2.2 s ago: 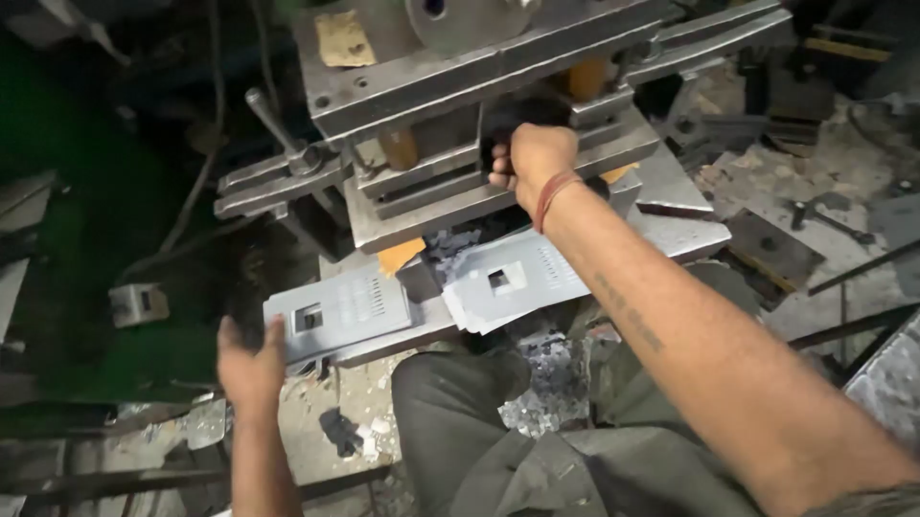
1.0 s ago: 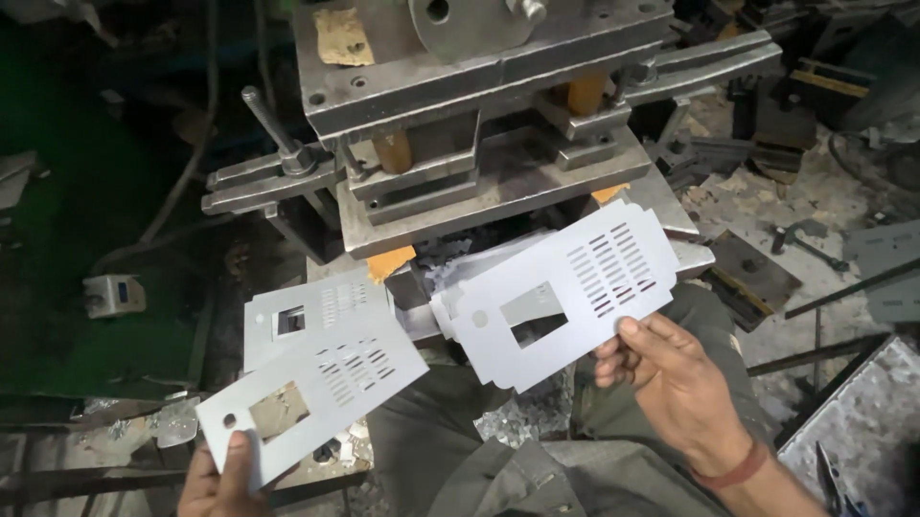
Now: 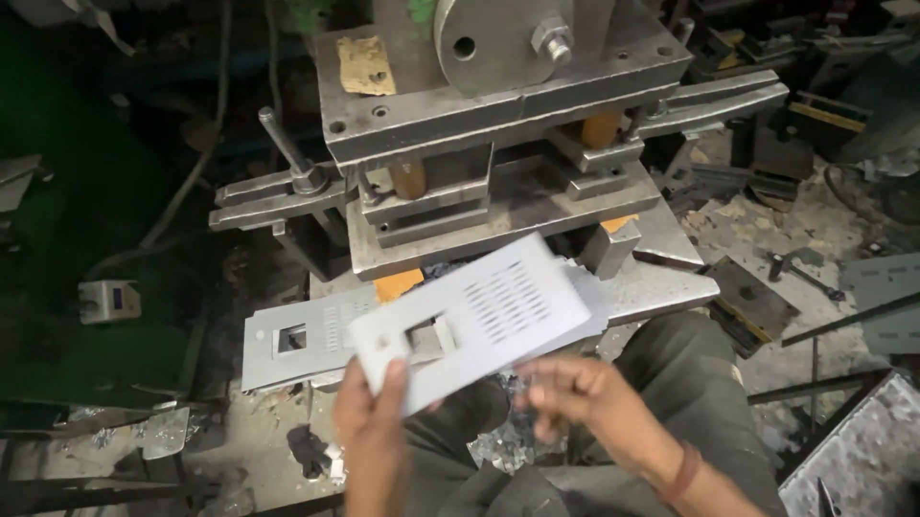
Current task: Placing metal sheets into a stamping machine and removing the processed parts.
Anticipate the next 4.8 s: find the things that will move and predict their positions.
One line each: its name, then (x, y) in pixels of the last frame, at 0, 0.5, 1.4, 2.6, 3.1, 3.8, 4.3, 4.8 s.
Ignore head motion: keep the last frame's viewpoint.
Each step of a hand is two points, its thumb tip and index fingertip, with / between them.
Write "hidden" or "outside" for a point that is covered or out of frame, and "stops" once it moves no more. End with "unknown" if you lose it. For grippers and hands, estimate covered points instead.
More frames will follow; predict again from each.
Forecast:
grey slotted metal sheet: (471, 323) (542, 173) (525, 169) (564, 333) (564, 333) (564, 333) (564, 333) hidden
grey slotted metal sheet: (309, 336) (309, 336) (309, 336) (443, 327) (534, 167) (534, 157) (520, 163) (527, 299)
grey slotted metal sheet: hidden hidden hidden (321, 339) (321, 339) (321, 339) (301, 335) (251, 376)
left hand: (399, 366)/(394, 341) (456, 253)/(463, 242) (266, 349)/(200, 352) (366, 374)/(369, 348) (439, 237)/(450, 228) (316, 346)/(324, 345) (245, 343)/(216, 360) (158, 438)/(166, 423)
right hand: (534, 395)/(514, 369) (544, 190)/(534, 191) (531, 184)/(515, 179) (543, 357)/(545, 382) (543, 188)/(526, 190) (527, 182)/(507, 175) (526, 176)/(504, 168) (567, 327)/(555, 333)

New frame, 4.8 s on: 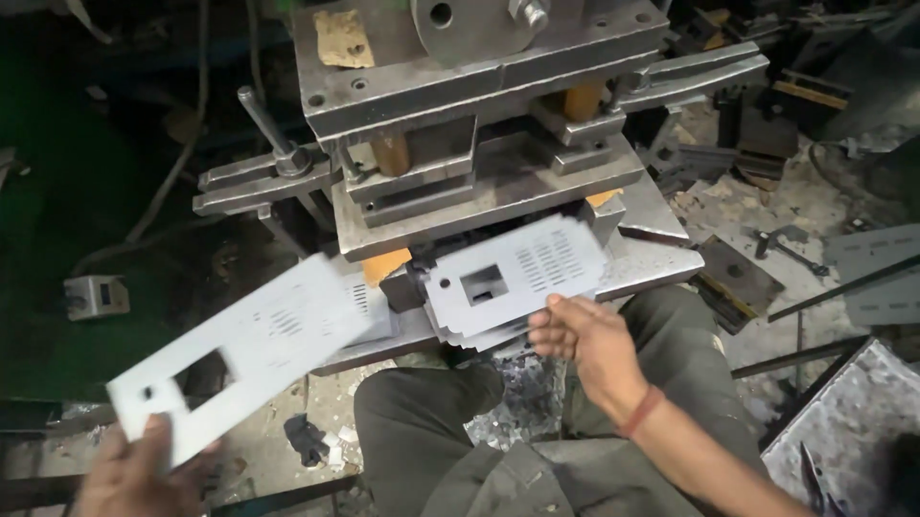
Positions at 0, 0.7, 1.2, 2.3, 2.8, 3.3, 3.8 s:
grey slotted metal sheet: (515, 276) (504, 294) (504, 294) hidden hidden hidden hidden
grey slotted metal sheet: (241, 359) (511, 147) (514, 130) (515, 259) (506, 296) stops
grey slotted metal sheet: (367, 309) (367, 309) (367, 309) (223, 358) (511, 211) (518, 133) (520, 138)
left hand: (152, 424)/(159, 410) (424, 223)/(433, 214) (361, 356)/(367, 333) (129, 423)/(143, 407) (429, 231)/(429, 229) (427, 330)/(434, 308) (276, 330)/(278, 325)
right hand: (554, 302)/(543, 308) (528, 161)/(515, 168) (515, 153)/(498, 150) (561, 291)/(546, 295) (550, 238)/(539, 237) (522, 148)/(507, 150) (518, 163)/(501, 154)

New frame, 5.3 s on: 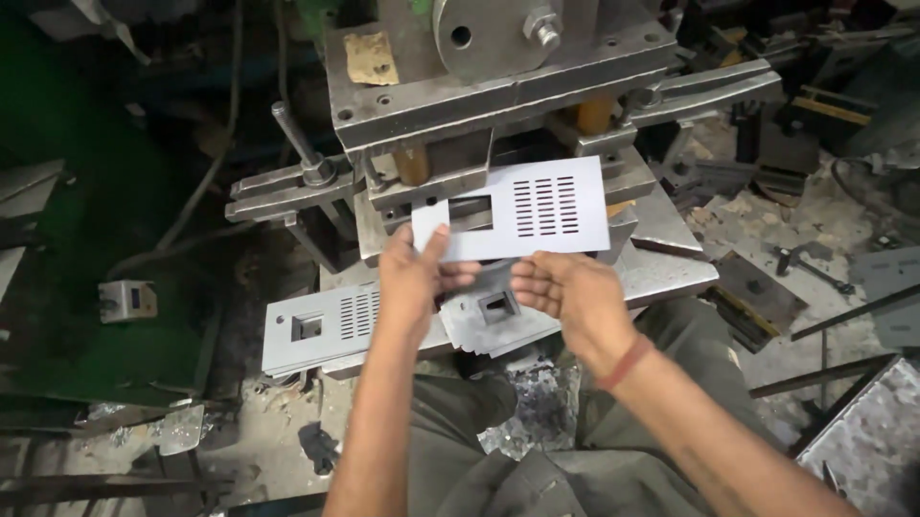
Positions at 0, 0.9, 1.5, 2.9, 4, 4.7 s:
grey slotted metal sheet: (510, 210) (530, 143) (523, 149) (509, 309) stops
grey slotted metal sheet: (328, 323) (328, 323) (337, 319) (512, 238) (527, 147) (529, 150)
grey slotted metal sheet: hidden hidden hidden (333, 326) (333, 326) (288, 329)
left hand: (436, 225)/(439, 225) (432, 319)/(436, 294) (292, 335)/(266, 335) (442, 267)/(439, 263) (295, 317)/(287, 304) (216, 336)/(213, 336)
right hand: (539, 252)/(531, 259) (529, 167)/(513, 162) (531, 167)/(510, 169) (557, 274)/(538, 269) (524, 171)/(507, 169) (537, 161)/(516, 158)

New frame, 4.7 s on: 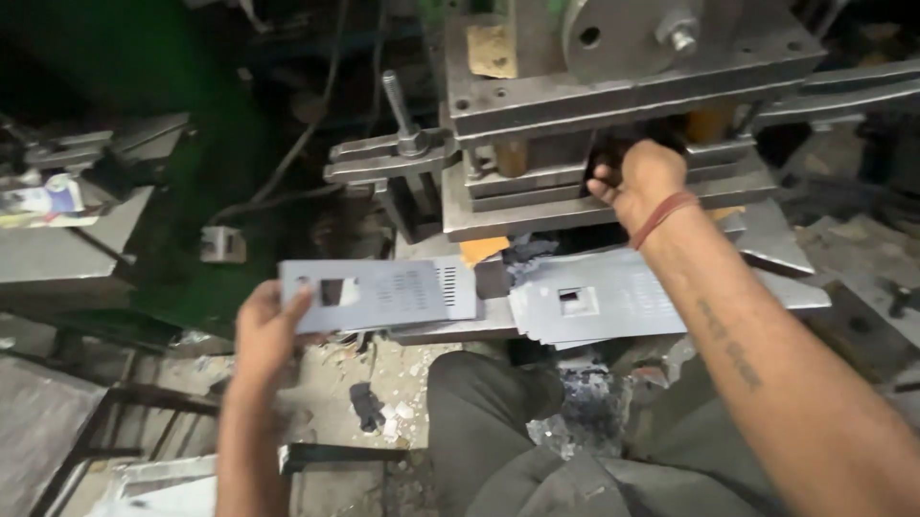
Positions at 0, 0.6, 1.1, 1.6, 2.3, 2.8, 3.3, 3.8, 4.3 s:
grey slotted metal sheet: (630, 144) (587, 293) (587, 293) (587, 293) (587, 293) (587, 293) hidden hidden hidden
grey slotted metal sheet: (367, 293) (505, 302) (623, 171) (624, 135) (633, 128) (633, 139) (591, 296) stops
grey slotted metal sheet: hidden (398, 290) (398, 290) (398, 290) (406, 286) (366, 291) (368, 343) (644, 197) (650, 128)
left hand: (305, 289)/(301, 288) (432, 330)/(420, 310) (527, 210)/(540, 206) (508, 326)/(516, 307) (365, 290)/(333, 294) (301, 291)/(295, 293) (319, 388)/(312, 377) (546, 220)/(546, 216) (504, 309)/(530, 301)
right hand: (639, 156)/(615, 151) (618, 348)/(614, 360) (655, 189)/(643, 195) (627, 161)/(609, 149) (624, 157)/(607, 148) (636, 155)/(614, 145) (640, 325)/(625, 341) (664, 247)/(647, 251) (643, 166)/(628, 156)

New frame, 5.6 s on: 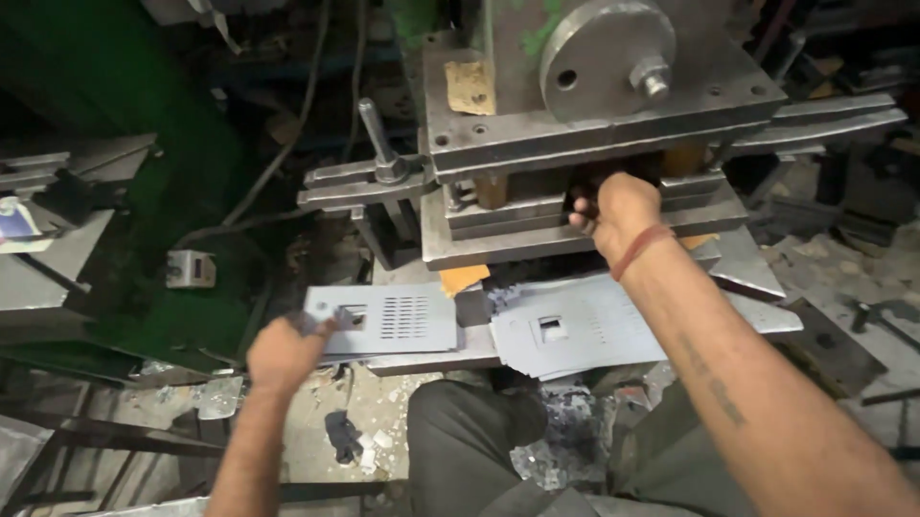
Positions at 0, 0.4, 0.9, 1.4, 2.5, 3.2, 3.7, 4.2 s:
grey slotted metal sheet: (601, 178) (602, 290) (585, 328) (585, 328) (585, 328) hidden hidden hidden
grey slotted metal sheet: (381, 317) (297, 369) (593, 274) (613, 165) (607, 162) (582, 324) hidden hidden
grey slotted metal sheet: hidden (396, 316) (396, 316) (396, 316) (396, 316) (381, 327) (395, 325) (395, 325)
stack of notched metal sheets: (572, 330) (572, 330) (572, 330) (572, 330) (572, 330) (572, 330) (580, 328) (578, 379)
left hand: (331, 324)/(305, 331) (220, 407)/(223, 398) (513, 303)/(511, 281) (523, 324)/(528, 299) (338, 321)/(318, 320) (327, 336)/(310, 332) (364, 370)/(330, 337) (530, 385)/(536, 370)
right hand: (622, 183)/(602, 190) (644, 338)/(622, 332) (628, 325)/(608, 328) (618, 189)/(606, 179) (616, 175)/(593, 182) (607, 386)/(608, 387) (604, 325)/(594, 330) (628, 383)/(623, 362)

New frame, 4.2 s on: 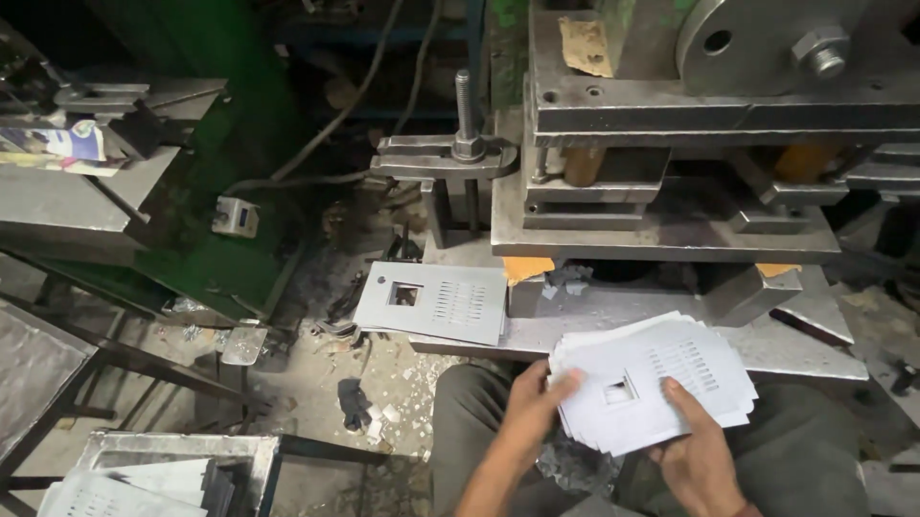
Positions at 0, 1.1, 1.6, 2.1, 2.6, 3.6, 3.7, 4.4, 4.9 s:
grey slotted metal sheet: (431, 300) (431, 300) (431, 300) (413, 295) (419, 302) (419, 301) (415, 301) (648, 284) (710, 190)
stack of notched metal sheets: (651, 382) hidden (104, 500) (104, 500) (104, 500) (104, 500) (104, 500) hidden hidden

